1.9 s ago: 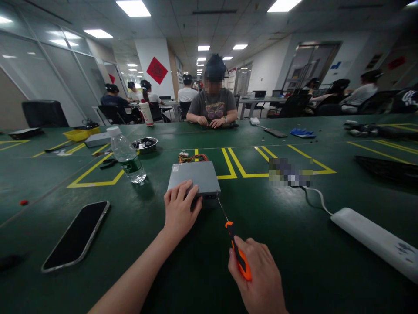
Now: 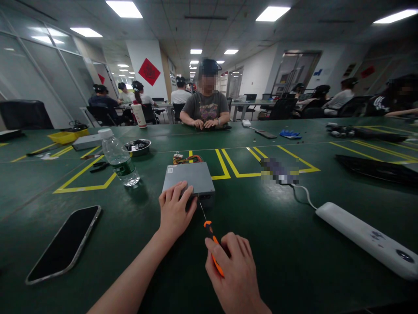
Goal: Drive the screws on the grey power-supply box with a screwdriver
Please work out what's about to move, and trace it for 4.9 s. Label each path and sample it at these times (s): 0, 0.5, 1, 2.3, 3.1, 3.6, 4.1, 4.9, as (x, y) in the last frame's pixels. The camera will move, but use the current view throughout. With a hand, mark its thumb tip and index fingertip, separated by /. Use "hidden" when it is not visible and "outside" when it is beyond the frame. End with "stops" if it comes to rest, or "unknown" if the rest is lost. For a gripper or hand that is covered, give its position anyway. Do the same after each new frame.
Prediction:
right hand: (217, 247)/(207, 240) (214, 248)/(208, 243) (214, 251)/(208, 245) (214, 250)/(213, 236) (207, 251)/(210, 235) (211, 250)/(213, 234) (210, 252)/(216, 232) (214, 251)/(213, 240)

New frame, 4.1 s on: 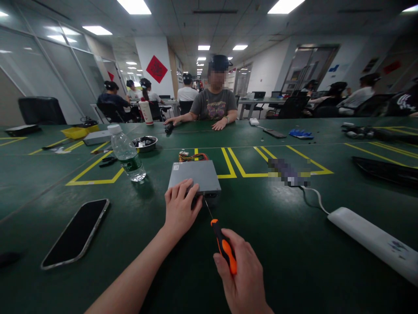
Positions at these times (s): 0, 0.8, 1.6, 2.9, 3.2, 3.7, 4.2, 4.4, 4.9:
orange and black screwdriver: (219, 234) (219, 234) (215, 235) (240, 229) (239, 229) (239, 229) (234, 233) stops
right hand: (216, 252)/(222, 231) (220, 251)/(219, 240) (219, 250)/(210, 244) (245, 246)/(241, 234) (245, 246)/(241, 234) (243, 245)/(240, 233) (237, 247)/(235, 242) (237, 247)/(233, 243) (238, 244)/(236, 244)

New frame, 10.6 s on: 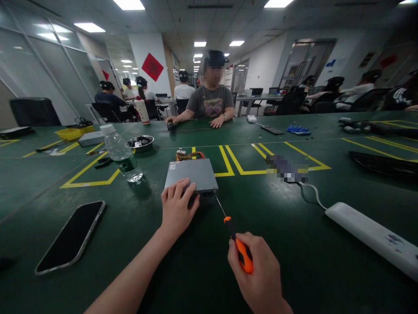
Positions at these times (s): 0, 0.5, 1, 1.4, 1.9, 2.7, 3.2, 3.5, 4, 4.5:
orange and black screwdriver: (233, 232) (235, 236) (218, 233) (218, 231) (214, 230) (210, 230) (212, 225) stops
right hand: (234, 244)/(234, 240) (235, 247)/(233, 243) (221, 247)/(219, 240) (222, 245)/(220, 239) (212, 250)/(212, 237) (213, 247)/(209, 252) (216, 242)/(210, 246) (209, 252)/(209, 242) (215, 245)/(209, 247) (221, 243)/(214, 246)

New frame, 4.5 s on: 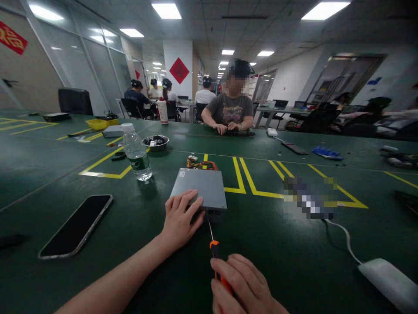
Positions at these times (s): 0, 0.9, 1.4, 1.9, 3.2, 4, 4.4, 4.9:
orange and black screwdriver: (216, 255) (213, 256) (211, 258) (212, 257) (214, 258) (209, 261) (212, 259) (214, 260)
right hand: (223, 286)/(213, 286) (212, 285)/(207, 287) (206, 288)/(203, 274) (210, 287)/(203, 289) (216, 287)/(209, 284) (207, 286)/(202, 279) (212, 278)/(207, 278) (215, 279)/(209, 281)

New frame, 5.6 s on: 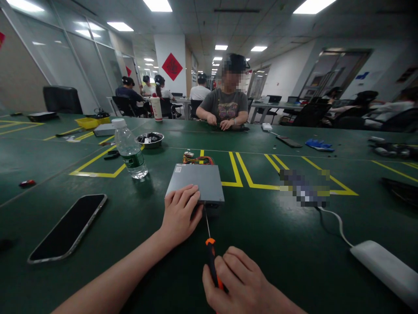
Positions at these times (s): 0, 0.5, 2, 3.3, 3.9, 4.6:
orange and black screwdriver: (212, 253) (241, 256) (236, 251) (234, 254) stops
right hand: (215, 273)/(203, 272) (241, 282)/(235, 279) (231, 280)/(230, 263) (236, 270)/(232, 280) (233, 271)/(231, 284) (236, 273)/(234, 284)

